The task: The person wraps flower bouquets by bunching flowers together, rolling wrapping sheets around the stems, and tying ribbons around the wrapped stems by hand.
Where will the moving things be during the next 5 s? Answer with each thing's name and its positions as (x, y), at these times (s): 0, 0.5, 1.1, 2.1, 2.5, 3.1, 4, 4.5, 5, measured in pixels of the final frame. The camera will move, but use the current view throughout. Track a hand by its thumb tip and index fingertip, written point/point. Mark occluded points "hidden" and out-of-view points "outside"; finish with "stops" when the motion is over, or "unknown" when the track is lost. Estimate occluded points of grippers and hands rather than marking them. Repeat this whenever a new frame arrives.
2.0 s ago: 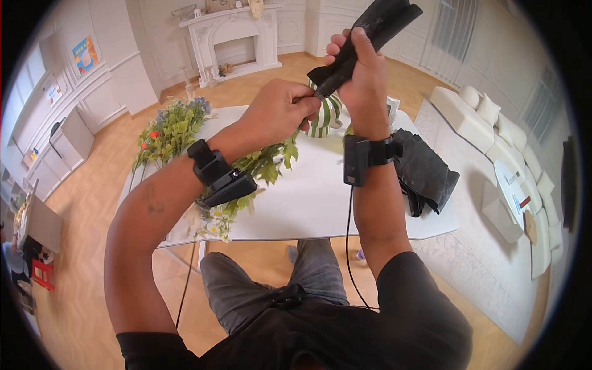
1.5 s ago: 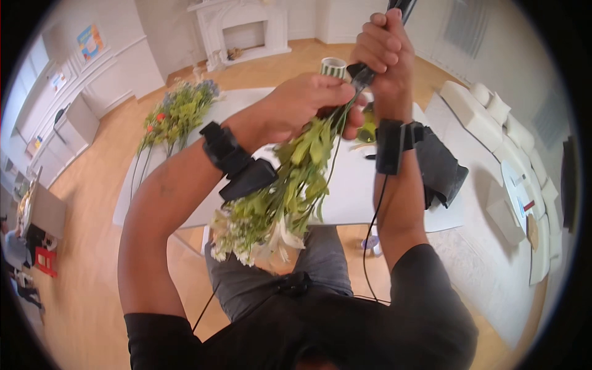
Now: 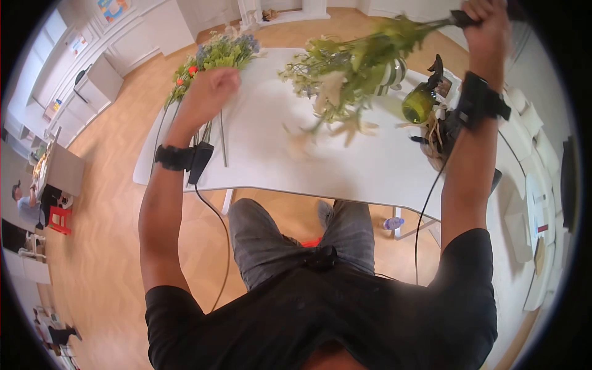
flower bouquet with black-wrapped stems: (393, 44) (323, 39) (348, 82) (347, 98) (356, 90) (360, 100) (364, 68) (365, 56) (369, 2)
left hand: (236, 83)/(235, 78) (355, 4)/outside (394, 40)/(378, 38) (388, 52)/(382, 54) (395, 28)/(382, 43) (398, 31)/(401, 53) unknown

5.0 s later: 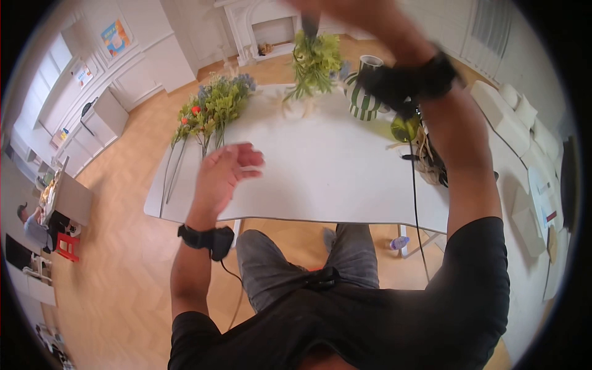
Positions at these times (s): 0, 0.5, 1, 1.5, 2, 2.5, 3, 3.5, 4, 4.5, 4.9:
flower bouquet with black-wrapped stems: (314, 54) (309, 147) (316, 153) (319, 152) (324, 146) (324, 126) (326, 123) (310, 123) (302, 122) (290, 119) (254, 117)
tan ribbon: hidden hidden hidden hidden hidden hidden hidden (425, 147) (448, 112) (429, 50) (315, 179)
left hand: (233, 148)/(250, 147) (279, 221)/(302, 228) (311, 254)/(310, 230) (327, 247)/(333, 224) (324, 214)/(334, 218) (309, 186)/(323, 191) (312, 184)/(327, 189) (298, 184)/(311, 190) (290, 184)/(303, 191) (283, 183)/(297, 190) (252, 183)/(267, 188)
right hand: outside (303, 245)/(304, 241) (310, 256)/(295, 252) (330, 254)/(308, 248) (320, 176)/(312, 184) (315, 152)/(309, 161) (323, 146)/(311, 155) (432, 164)/(432, 161) (473, 97)/(469, 98) (375, 106)/(368, 98) (357, 184)/(358, 184)

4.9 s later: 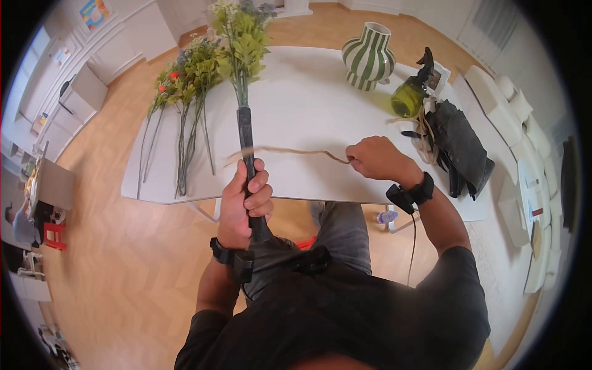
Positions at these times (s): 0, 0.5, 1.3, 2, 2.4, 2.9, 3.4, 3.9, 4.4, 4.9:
flower bouquet with black-wrapped stems: (242, 81) (268, 90) (297, 107) (303, 105) (301, 105) (290, 101) (286, 102) (285, 106) (320, 73) (310, 126)
tan ribbon: (310, 153) (334, 156) (347, 167) (345, 170) (341, 171) (309, 158) (307, 160) (316, 157) (300, 138) (305, 139)
left hand: (239, 161)/(257, 166) (258, 170)/(276, 178) (289, 170)/(308, 176) (292, 171)/(298, 159) (291, 170)/(296, 157) (281, 164)/(293, 167) (277, 163)/(295, 160) (280, 169)/(290, 160) (303, 181)/(310, 196) (297, 180)/(313, 171)
right hand: (357, 161)/(357, 161) (359, 150)/(356, 139) (300, 151)/(297, 156) (301, 149)/(295, 157) (299, 152)/(294, 160) (315, 159)/(313, 153) (316, 162)/(315, 162) (358, 156)/(338, 149) (221, 78)/(221, 86) (265, 99)/(277, 97)

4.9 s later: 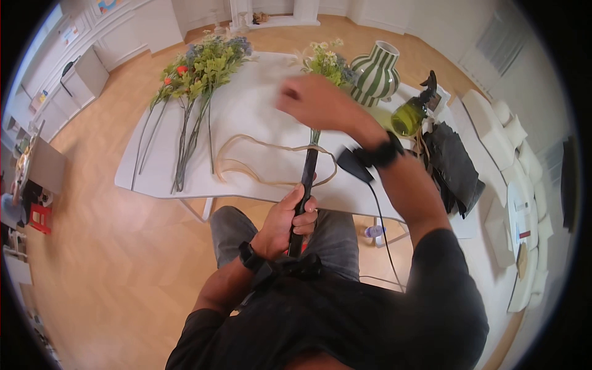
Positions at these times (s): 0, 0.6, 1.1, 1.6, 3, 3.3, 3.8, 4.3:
flower bouquet with black-wrapped stems: (316, 135) (327, 116) (319, 119) (325, 114) (330, 91) (323, 111) (326, 113) (327, 114)
tan ribbon: (310, 147) (274, 148) (305, 142) (312, 141) (283, 135) (300, 132) (313, 137) (296, 156)
left hand: (299, 186)/(314, 179) (307, 184)/(313, 194) (299, 182)/(319, 177) (303, 182)/(311, 202) (304, 185)/(319, 180) (303, 180)/(321, 173) (305, 183)/(324, 175) (305, 185)/(313, 193)
right hand: (279, 103)/(290, 103) (288, 146)/(289, 145) (312, 120)/(314, 113) (312, 141)/(292, 138) (245, 114)/(231, 108) (349, 108)/(345, 107) (329, 144)/(326, 149) (314, 150)/(314, 149)

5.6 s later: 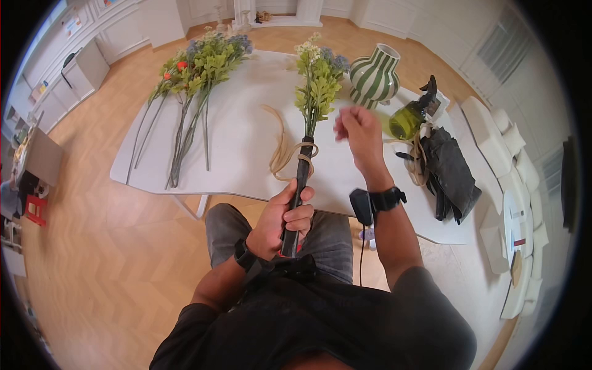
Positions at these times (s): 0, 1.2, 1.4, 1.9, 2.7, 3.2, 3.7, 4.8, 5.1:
flower bouquet with black-wrapped stems: (312, 113) (307, 112) (309, 112) (333, 107) (320, 118) (315, 116) (312, 111) (306, 116) (306, 116)
tan ribbon: (298, 148) (304, 158) (307, 159) (293, 152) (313, 153) (307, 154) (297, 138) stops
left hand: (292, 180)/(306, 187) (284, 180)/(297, 181) (291, 173)/(298, 180) (309, 187)/(317, 192) (303, 179)/(313, 190) (298, 179)/(309, 187) (305, 160)/(311, 169) (293, 153)/(293, 159) (300, 131)/(298, 130)
right hand: (343, 118)/(336, 116) (336, 165)/(329, 164) (343, 186)/(335, 190) (238, 121)/(241, 127) (325, 142)/(319, 146) (320, 173)/(320, 169) (306, 140)/(306, 144) stops

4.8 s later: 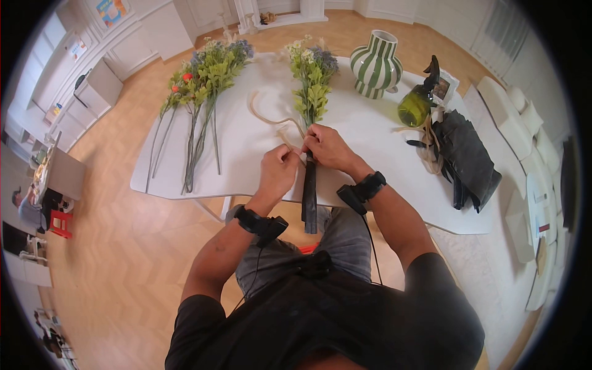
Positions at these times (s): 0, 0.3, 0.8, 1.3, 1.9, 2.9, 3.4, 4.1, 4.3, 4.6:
tan ribbon: (296, 139) (300, 136) (304, 131) (295, 145) (300, 151) (303, 149) (301, 151) (303, 156) stops
left hand: (296, 151)/(298, 156) (300, 129)/(299, 128) (305, 125)/(301, 127) (278, 155)/(285, 153) (303, 155)/(304, 148) (298, 153)/(299, 152) (294, 144)/(296, 143) (274, 149)/(275, 153) (274, 151)/(274, 155) (277, 146)/(280, 150)
right hand: (309, 139)/(309, 144) (307, 140)/(307, 143) (303, 144)/(306, 150) (304, 144)/(303, 145) (302, 139)/(303, 145) (300, 145)/(307, 145) (304, 151)/(304, 148) (324, 159)/(328, 160) (332, 162)/(335, 164) (337, 163)/(341, 166)

